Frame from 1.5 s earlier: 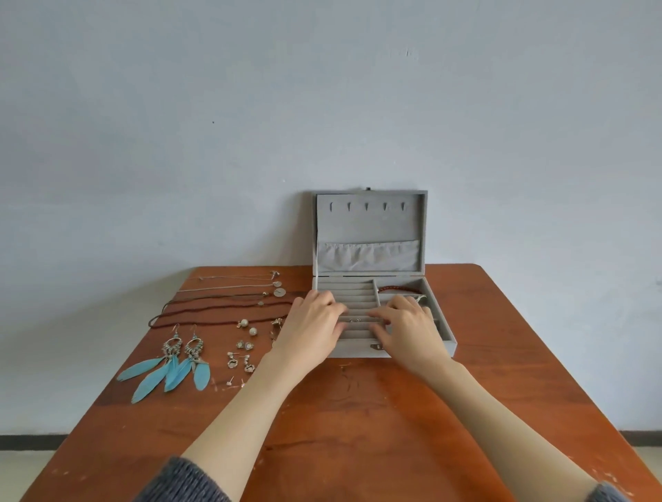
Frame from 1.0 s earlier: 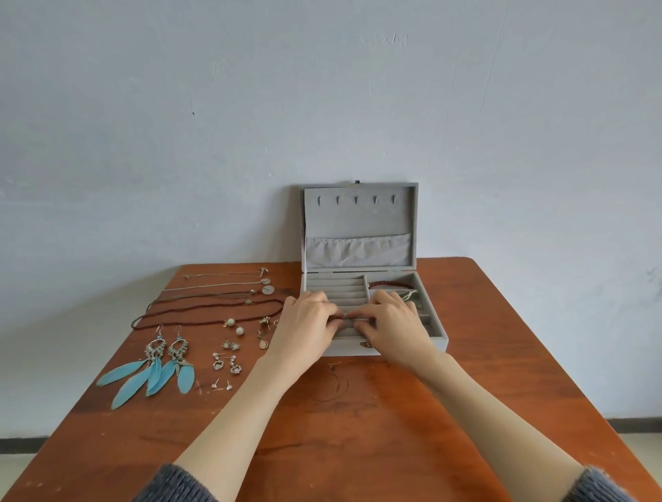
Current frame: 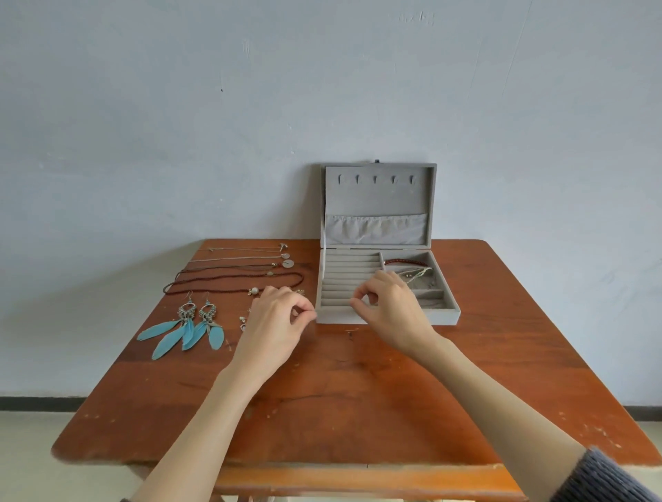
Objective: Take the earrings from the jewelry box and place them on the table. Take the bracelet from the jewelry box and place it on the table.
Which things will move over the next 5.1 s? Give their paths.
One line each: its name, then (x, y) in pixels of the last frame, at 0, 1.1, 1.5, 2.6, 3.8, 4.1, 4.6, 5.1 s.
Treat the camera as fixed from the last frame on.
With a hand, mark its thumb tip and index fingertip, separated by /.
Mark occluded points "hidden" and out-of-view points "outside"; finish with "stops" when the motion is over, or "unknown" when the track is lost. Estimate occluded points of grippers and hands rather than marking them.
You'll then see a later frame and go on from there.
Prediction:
small silver stud earring: (314, 316) (284, 343) hidden hidden hidden hidden hidden hidden
small silver stud earring: (352, 303) (294, 343) hidden hidden hidden hidden hidden hidden
red bead bracelet: (404, 262) (404, 262) (404, 262) (404, 264) (407, 275) (388, 342) (339, 343) (341, 344)
left hand: (317, 308)/(314, 310) (287, 329)/(289, 314) (353, 295)/(347, 282) (393, 253)/(390, 253) (392, 262)/(391, 263) (375, 324)/(371, 322) (325, 324)/(323, 320) (377, 264)/(380, 259)
right hand: (349, 294)/(353, 300) (297, 336)/(299, 329) (369, 293)/(374, 298) (427, 256)/(428, 257) (424, 269)/(423, 267) (409, 331)/(410, 332) (362, 325)/(358, 326) (427, 256)/(424, 264)

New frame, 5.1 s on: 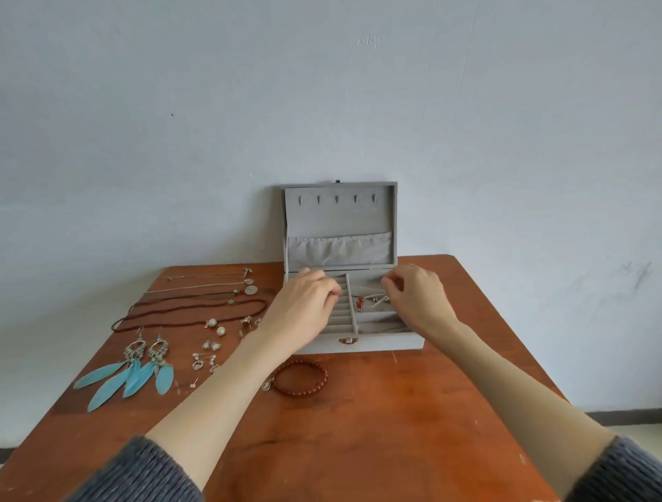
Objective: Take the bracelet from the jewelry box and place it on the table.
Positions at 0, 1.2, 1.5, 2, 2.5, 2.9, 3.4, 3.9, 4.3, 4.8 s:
pale cord bracelet with red beads: (372, 301) (372, 301) (375, 300) (379, 300) (385, 275) (376, 322) (379, 375) stops
left hand: (338, 287)/(342, 282) (365, 281)/(368, 271) (365, 283)/(371, 275) (373, 292)/(371, 291) (375, 269)/(376, 267) (362, 315)/(367, 312) (364, 356)/(366, 358) (377, 349)/(371, 345) (361, 289)/(360, 288) (366, 299)/(361, 299)
right hand: (390, 276)/(387, 284) (383, 277)/(388, 280) (384, 295)/(393, 294) (393, 289)/(390, 290) (390, 273)/(392, 281) (382, 318)/(393, 334) (385, 365)/(395, 374) (392, 344)/(400, 352) (406, 289)/(406, 292) (388, 287)/(386, 287)

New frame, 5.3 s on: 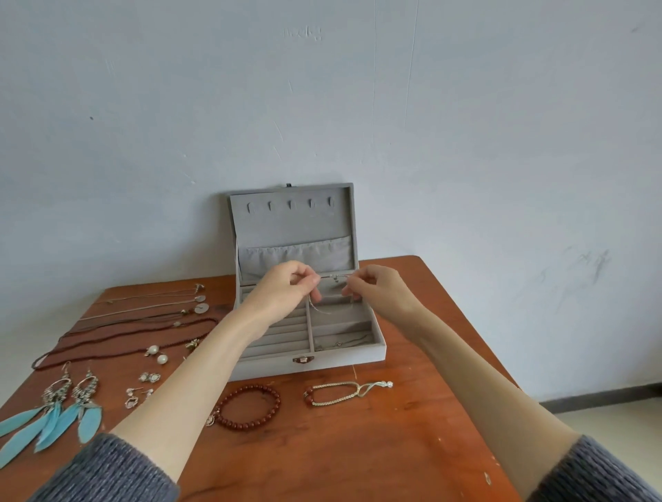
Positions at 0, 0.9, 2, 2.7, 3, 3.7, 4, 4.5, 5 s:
silver bracelet with bell charms: (332, 293) (313, 420) (345, 437) stops
thin silver chain bracelet: (343, 343) (343, 343) (343, 343) (343, 343) (349, 342) (338, 316) (327, 343) (266, 398) (216, 468)
left hand: (316, 274)/(321, 280) (286, 419)/(283, 420) (325, 418)/(309, 430) (339, 335)/(338, 331) (343, 335)/(341, 334) (334, 295)/(337, 302) (321, 304)/(325, 308) (254, 382)/(250, 381) (194, 444)/(182, 465)
right hand: (349, 278)/(344, 287) (339, 412)/(337, 415) (365, 397)/(377, 416) (359, 315)/(358, 314) (358, 322)/(356, 322) (339, 326)/(340, 331) (342, 318)/(339, 328) (287, 395)/(296, 398) (244, 450)/(261, 480)

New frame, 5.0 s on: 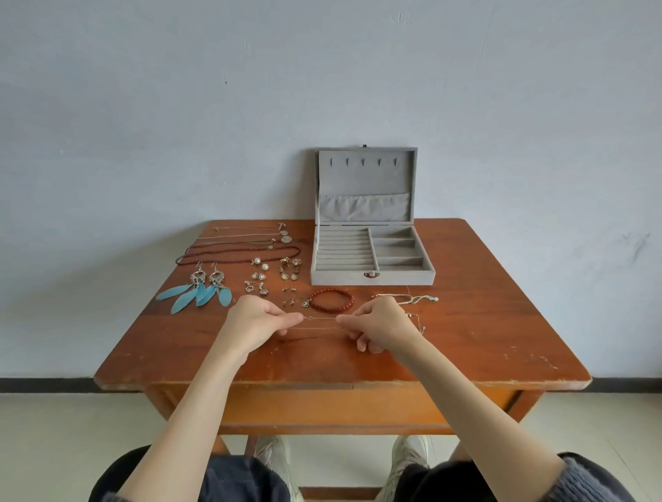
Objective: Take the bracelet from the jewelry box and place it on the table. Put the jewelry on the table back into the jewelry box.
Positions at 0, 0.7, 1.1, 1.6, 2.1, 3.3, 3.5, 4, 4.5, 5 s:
fine silver necklace with small pendant: (249, 228) (249, 228) (249, 228) (249, 228) (263, 230) (301, 154) (322, 155) (337, 156) (336, 174) (345, 183)
left hand: (303, 310)/(292, 324) (310, 314)/(290, 331) (292, 287)/(286, 301) (251, 211)/(253, 213) (251, 227)/(249, 224) (297, 148)/(292, 152) (318, 147)/(315, 155) (328, 153)/(317, 165) (327, 187)/(330, 201) (344, 178)/(348, 177)
right hand: (336, 318)/(348, 334) (346, 321)/(359, 328) (337, 296)/(347, 308) (292, 208)/(293, 217) (273, 221)/(272, 221) (306, 151)/(304, 165) (327, 154)/(326, 165) (346, 156)/(350, 170) (353, 180)/(353, 192) (362, 192)/(354, 196)

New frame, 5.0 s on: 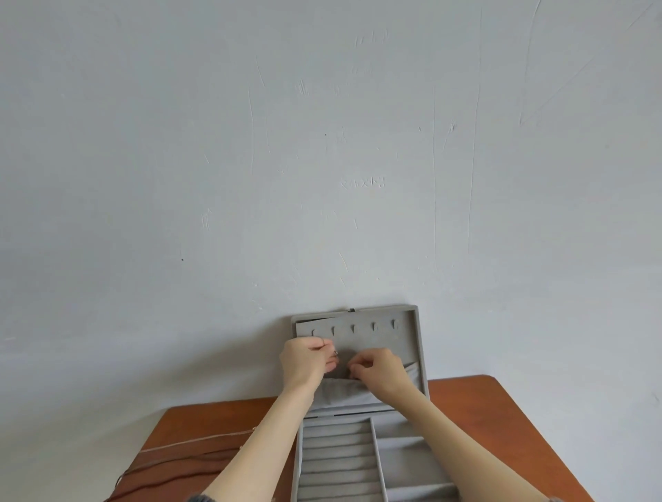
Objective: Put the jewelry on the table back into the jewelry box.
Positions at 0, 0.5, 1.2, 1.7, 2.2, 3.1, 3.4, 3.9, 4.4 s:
fine silver necklace with small pendant: (333, 355) (317, 357) stops
silver necklace with round pendant: (197, 440) (197, 440) (197, 440) (197, 440) (209, 439) (230, 399) (283, 401) (342, 339) (340, 338)
left hand: (331, 349)/(336, 347) (315, 346)/(314, 358) (309, 377)/(312, 366) (197, 443)/(208, 422) (199, 425)/(203, 428) (230, 380)/(232, 383) (289, 379)/(288, 383) (332, 329)/(322, 348) (326, 336)/(315, 364)
right hand: (356, 365)/(346, 369) (346, 370)/(338, 371) (338, 369)/(338, 364) (244, 427)/(247, 418) (248, 421)/(249, 422) (267, 390)/(265, 397) (293, 401)/(299, 416) (353, 334)/(365, 359) (359, 339)/(364, 362)

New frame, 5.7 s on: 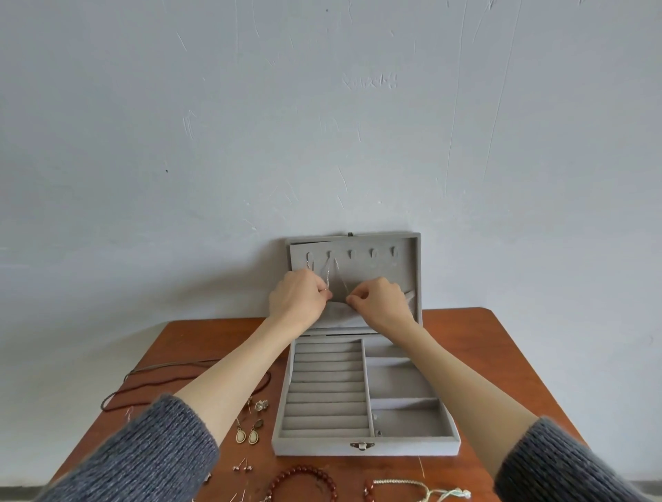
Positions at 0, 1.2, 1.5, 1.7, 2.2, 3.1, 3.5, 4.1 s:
dark cord necklace with disc pendant: (174, 365) (174, 365) (174, 365) (167, 369) (147, 350) (213, 303) (326, 292) (355, 241)
left hand: (328, 289)/(318, 307) (228, 324)/(231, 317) (206, 350)/(213, 334) (204, 356)/(212, 341) (207, 354)/(216, 331) (292, 246)/(297, 272) (335, 267)/(330, 282) (341, 236)/(323, 259)
right hand: (350, 295)/(348, 302) (261, 316)/(264, 307) (247, 340)/(245, 334) (242, 348)/(244, 345) (225, 329)/(226, 328) (304, 303)/(285, 296) (353, 266)/(354, 293) (375, 247)/(387, 271)

